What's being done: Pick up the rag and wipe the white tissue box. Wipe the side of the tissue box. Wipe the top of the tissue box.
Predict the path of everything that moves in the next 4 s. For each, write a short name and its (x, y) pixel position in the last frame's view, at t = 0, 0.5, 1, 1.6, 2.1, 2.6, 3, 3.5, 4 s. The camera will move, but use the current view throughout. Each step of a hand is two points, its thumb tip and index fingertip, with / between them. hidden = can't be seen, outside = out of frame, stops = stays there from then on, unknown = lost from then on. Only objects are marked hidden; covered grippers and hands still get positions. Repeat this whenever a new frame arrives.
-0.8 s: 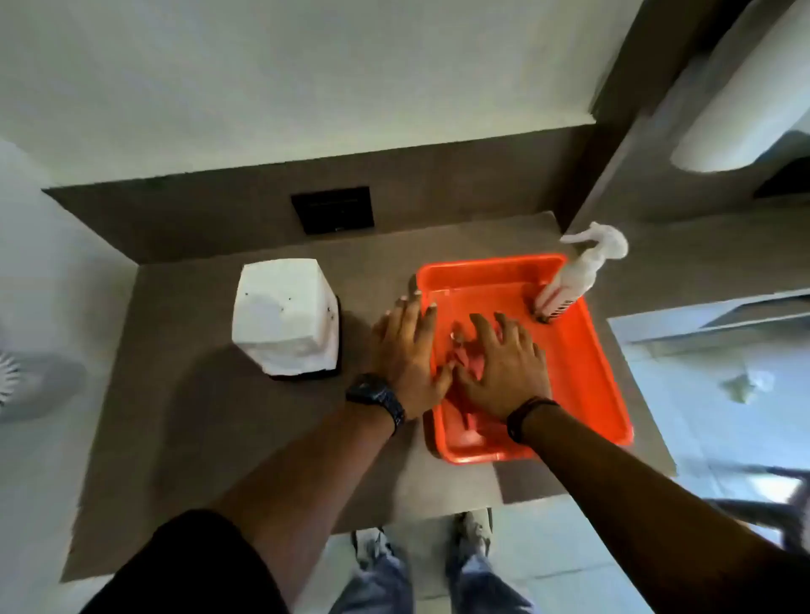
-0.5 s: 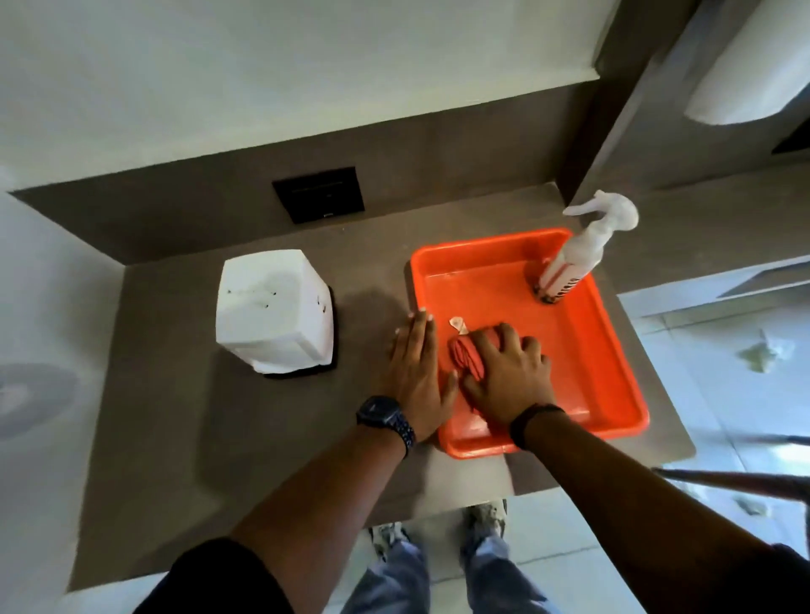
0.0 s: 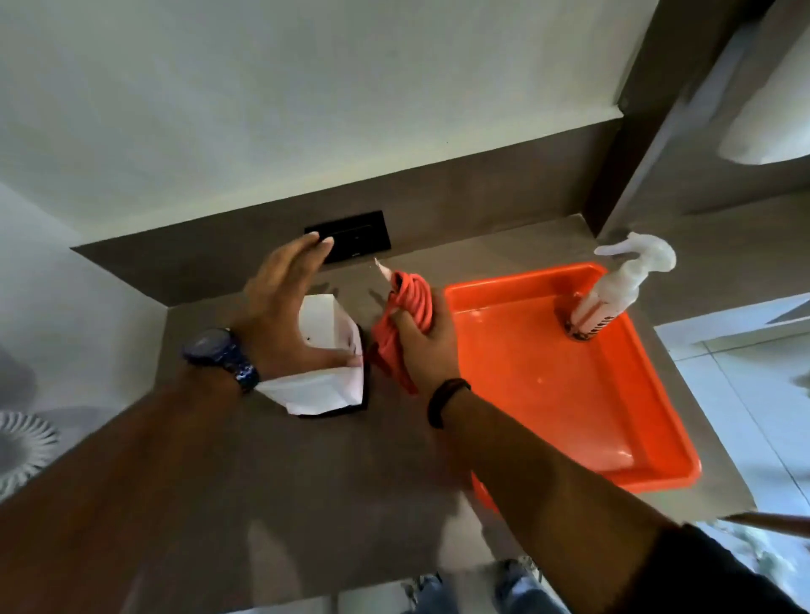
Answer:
red rag: (401, 323) (343, 335) (348, 339) (347, 333) (290, 317) (280, 323) (289, 321) (303, 329) (377, 304)
white tissue box: (316, 357) (307, 352) (308, 352) (308, 351) (294, 357) (298, 355) (302, 349) (302, 348) (324, 339)
left hand: (361, 354)/(330, 241) (308, 402)/(291, 293) (309, 400)/(290, 293) (311, 399)/(289, 291) (299, 390)/(277, 301) (299, 391)/(256, 283) (310, 382)/(256, 281) (312, 379)/(277, 303) (308, 388)/(309, 267)
right hand: (393, 315)/(399, 290) (339, 322)/(344, 308) (342, 332)/(347, 325) (338, 319)/(337, 326) (268, 347)/(278, 324) (268, 356)/(269, 333) (280, 341)/(287, 323) (293, 357)/(295, 340) (380, 271)/(369, 267)

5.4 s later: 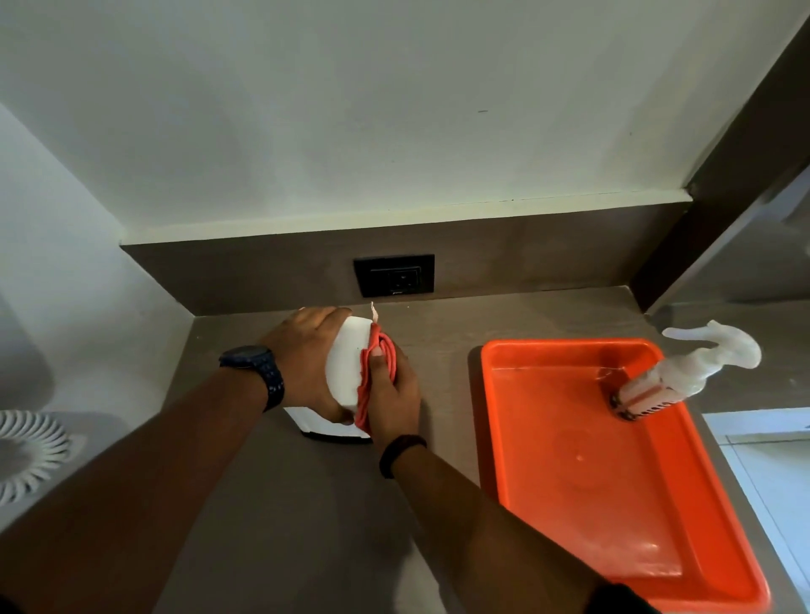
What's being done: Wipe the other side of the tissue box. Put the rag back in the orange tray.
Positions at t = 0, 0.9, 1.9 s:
red rag: (376, 367) (351, 352) (530, 405)
left hand: (358, 417)/(350, 315) (360, 421)/(343, 301) (438, 416)/(417, 300)
right hand: (373, 345)/(372, 335) (335, 353)/(340, 330) (518, 401)/(524, 379)

